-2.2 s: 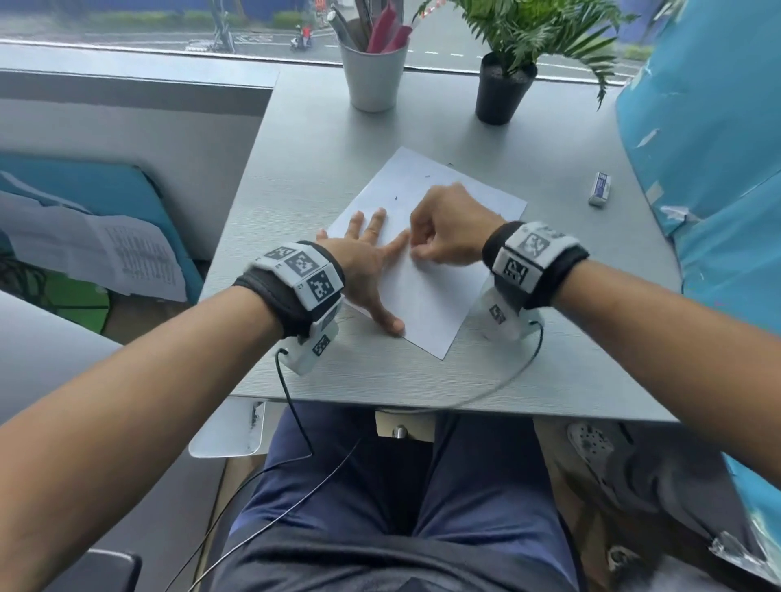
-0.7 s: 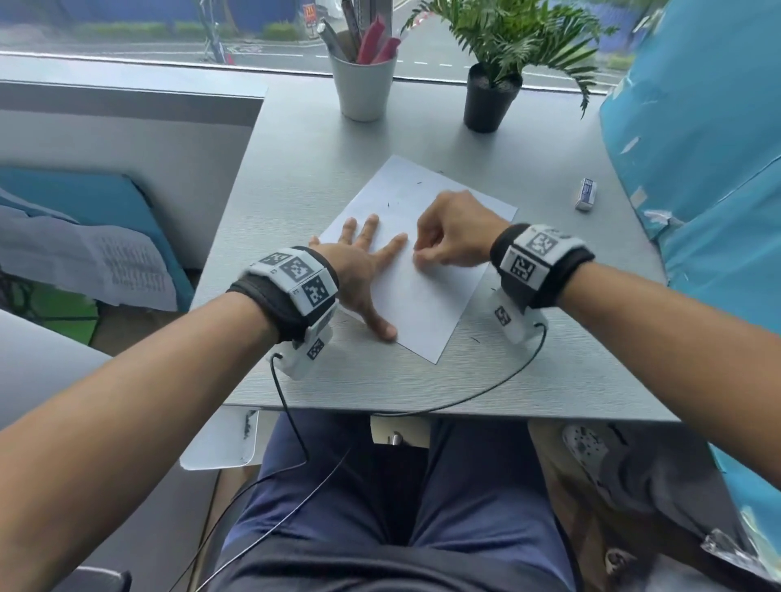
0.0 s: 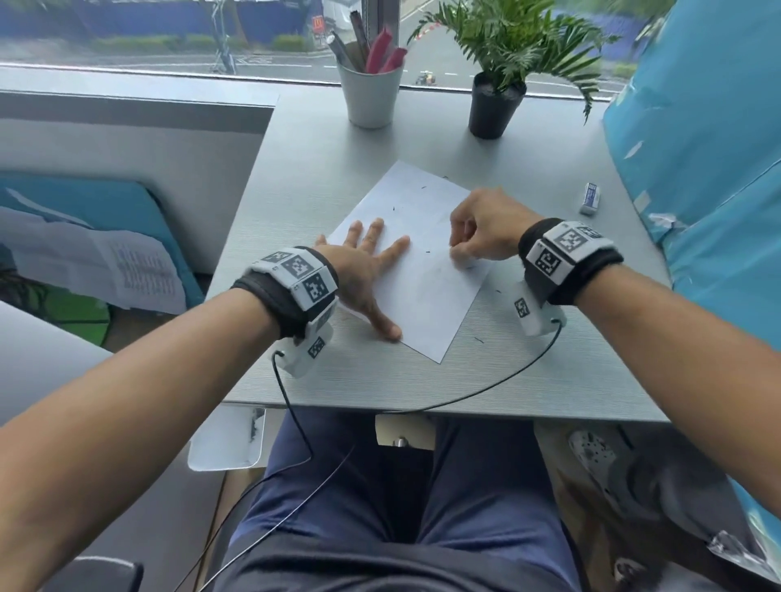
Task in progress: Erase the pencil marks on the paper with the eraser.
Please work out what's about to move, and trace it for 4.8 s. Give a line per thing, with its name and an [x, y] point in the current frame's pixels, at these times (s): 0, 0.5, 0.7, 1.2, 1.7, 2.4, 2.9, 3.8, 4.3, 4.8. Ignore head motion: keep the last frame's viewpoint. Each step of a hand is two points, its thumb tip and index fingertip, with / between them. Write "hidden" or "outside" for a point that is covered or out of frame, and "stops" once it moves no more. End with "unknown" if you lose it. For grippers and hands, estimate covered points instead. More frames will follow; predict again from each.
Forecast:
left hand: [398, 341]/[403, 235] [417, 324]/[430, 228] [421, 327]/[430, 244] [416, 326]/[422, 224] [420, 329]/[431, 249] [418, 329]/[436, 250] [416, 330]/[440, 236] [415, 332]/[441, 237] [420, 331]/[437, 235] [418, 330]/[440, 228]
right hand: [459, 254]/[460, 251] [444, 249]/[445, 245] [407, 280]/[407, 282] [429, 244]/[434, 245] [408, 294]/[413, 293] [413, 301]/[416, 297] [442, 258]/[447, 256] [446, 262]/[451, 260] [419, 297]/[422, 292] [437, 252]/[441, 250]

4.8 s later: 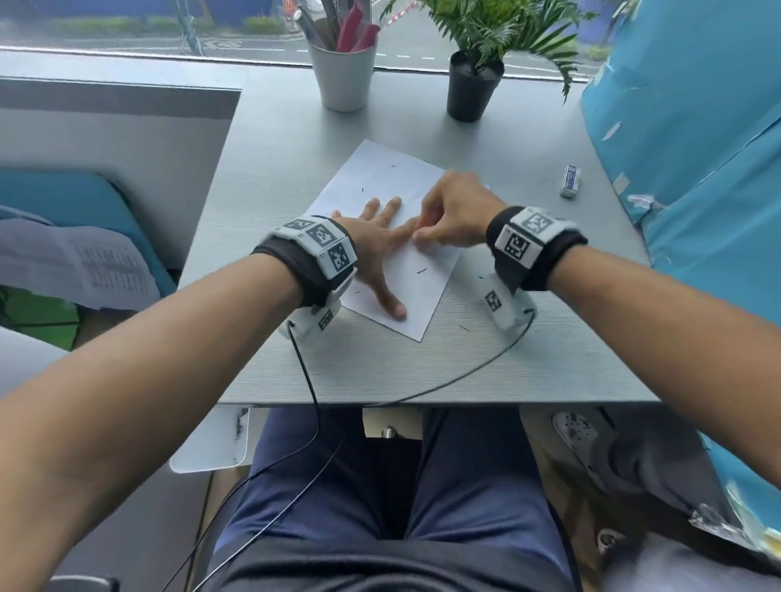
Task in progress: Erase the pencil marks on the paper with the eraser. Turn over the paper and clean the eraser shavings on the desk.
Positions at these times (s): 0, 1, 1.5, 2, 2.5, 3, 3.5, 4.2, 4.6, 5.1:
white sheet of paper: [393, 234] [393, 234] [393, 234] [393, 234] [369, 241] [289, 250] [275, 264] [284, 137] [310, 47] [516, 139]
left hand: [401, 321]/[420, 216] [446, 347]/[466, 289] [419, 292]/[427, 222] [423, 307]/[421, 213] [350, 218]/[309, 194] [231, 231]/[194, 223] [200, 234]/[192, 233] [218, 19]/[219, 39] outside [417, 138]/[427, 141]
right hand: [418, 240]/[422, 238] [446, 226]/[451, 222] [446, 228]/[450, 223] [414, 278]/[414, 272] [412, 242]/[413, 238] [357, 242]/[360, 240] [356, 244]/[358, 241] [392, 107]/[396, 100] [444, 76]/[449, 73] [584, 161]/[591, 161]

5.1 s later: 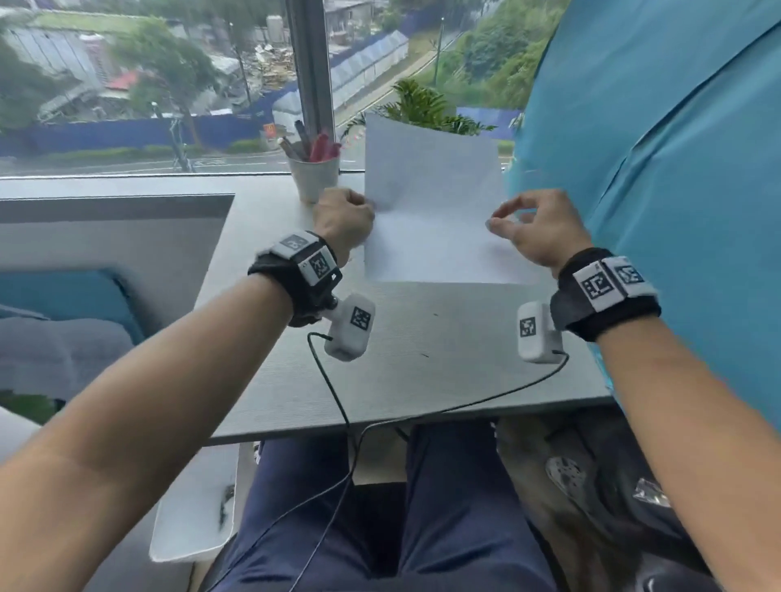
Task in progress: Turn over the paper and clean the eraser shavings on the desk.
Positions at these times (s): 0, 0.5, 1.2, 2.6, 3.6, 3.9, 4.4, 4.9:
white sheet of paper: [437, 207] [504, 314] [508, 308] [443, 324] [431, 317] stops
grey kneaded eraser lump: hidden hidden [501, 320] [501, 320] [434, 310] hidden hidden hidden
left hand: [370, 214]/[377, 215] [450, 302]/[455, 306] [433, 360]/[434, 309] [411, 352]/[420, 308] [383, 340]/[387, 292] [431, 327]/[442, 285] [422, 310]/[387, 263] [384, 312]/[367, 270]
right hand: [488, 218]/[494, 218] [503, 320]/[499, 320] [503, 366]/[520, 333] [473, 369]/[482, 327] [429, 320]/[420, 301] [485, 313]/[493, 309] [492, 327]/[497, 321] [492, 327]/[498, 321]

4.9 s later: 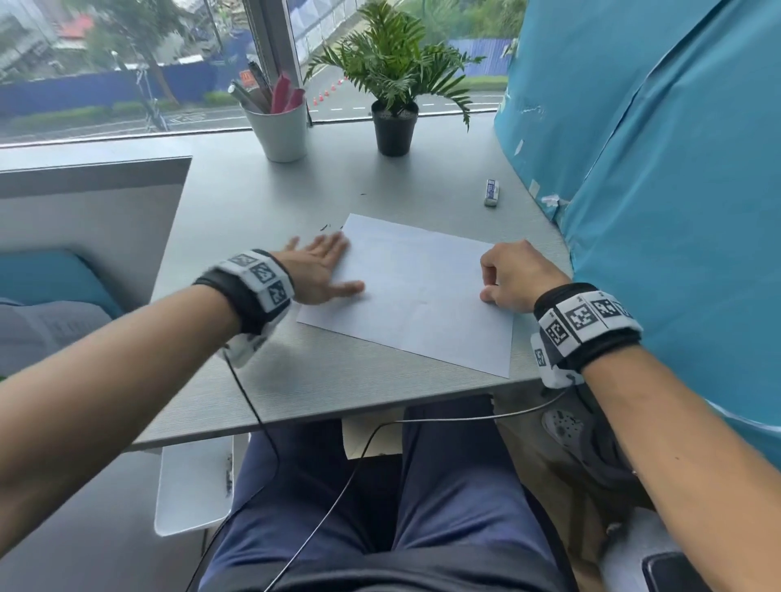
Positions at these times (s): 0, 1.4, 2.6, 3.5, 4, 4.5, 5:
white sheet of paper: [415, 290] [415, 290] [494, 290] stops
left hand: [365, 286]/[346, 238] [390, 360]/[389, 296] [372, 327]/[379, 276] [383, 287]/[363, 236] [319, 276]/[290, 234] [201, 375]/[177, 312] [222, 423]/[171, 323]
right hand: [484, 296]/[491, 290] [478, 291]/[481, 288] [451, 330]/[485, 286] [458, 327]/[486, 298] [446, 321]/[477, 287] [343, 216]/[381, 185] [263, 239]/[289, 195]

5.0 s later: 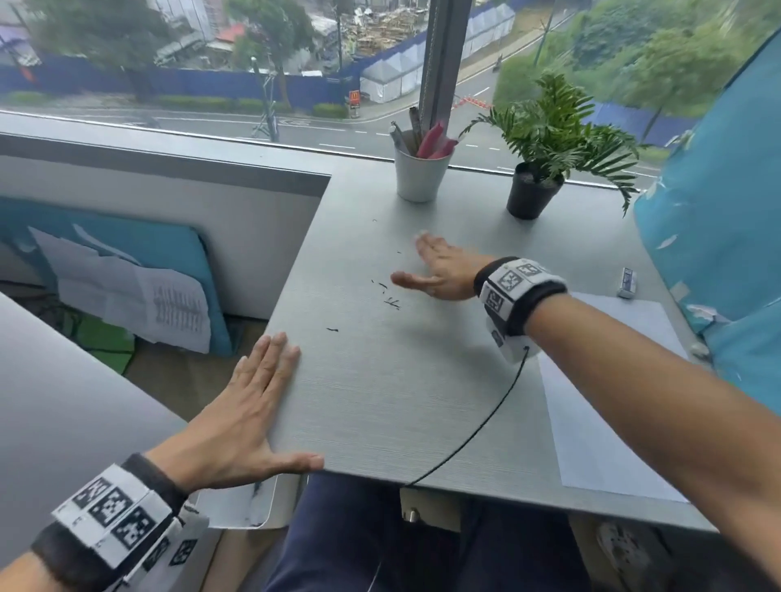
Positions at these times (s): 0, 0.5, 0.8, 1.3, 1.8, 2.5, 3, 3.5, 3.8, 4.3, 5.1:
left hand: [325, 466]/[294, 342] [329, 459]/[290, 338] [327, 459]/[287, 338] [325, 462]/[296, 338] [329, 430]/[297, 335] [319, 405]/[300, 345] [318, 407]/[298, 344] stops
right hand: [394, 280]/[420, 238] [334, 318]/[343, 264] [350, 235]/[386, 207] [346, 246]/[369, 215] [350, 299]/[352, 252] [389, 189]/[384, 195] [371, 246]/[370, 244] [365, 299]/[366, 270] [341, 272]/[369, 231] [345, 307]/[374, 258] [274, 390]/[311, 314]

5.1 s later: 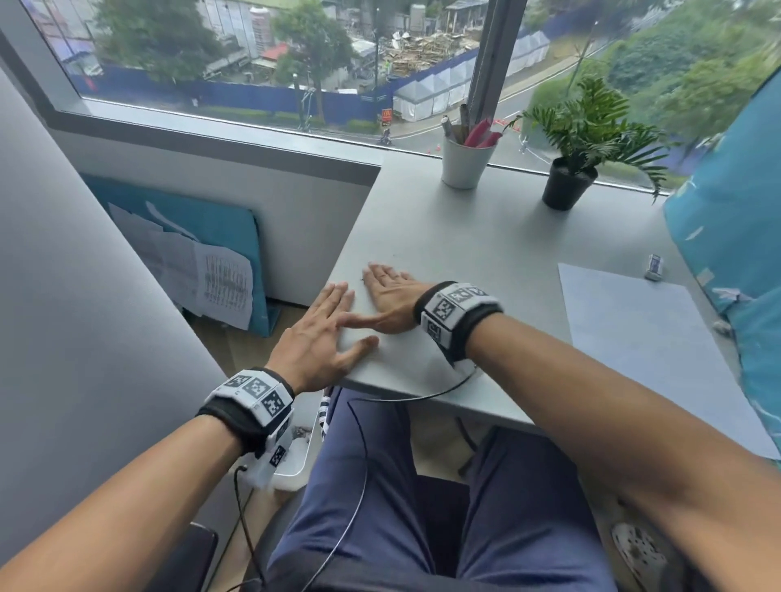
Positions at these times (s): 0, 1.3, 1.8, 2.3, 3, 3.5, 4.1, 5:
small white waste bin: [293, 452] [293, 452] [293, 452] [293, 402] [293, 317] [288, 312] [277, 327] [279, 338]
left hand: [375, 338]/[355, 293] [281, 288]/[272, 265] unknown
right hand: [341, 322]/[369, 269] [407, 345]/[434, 260] unknown

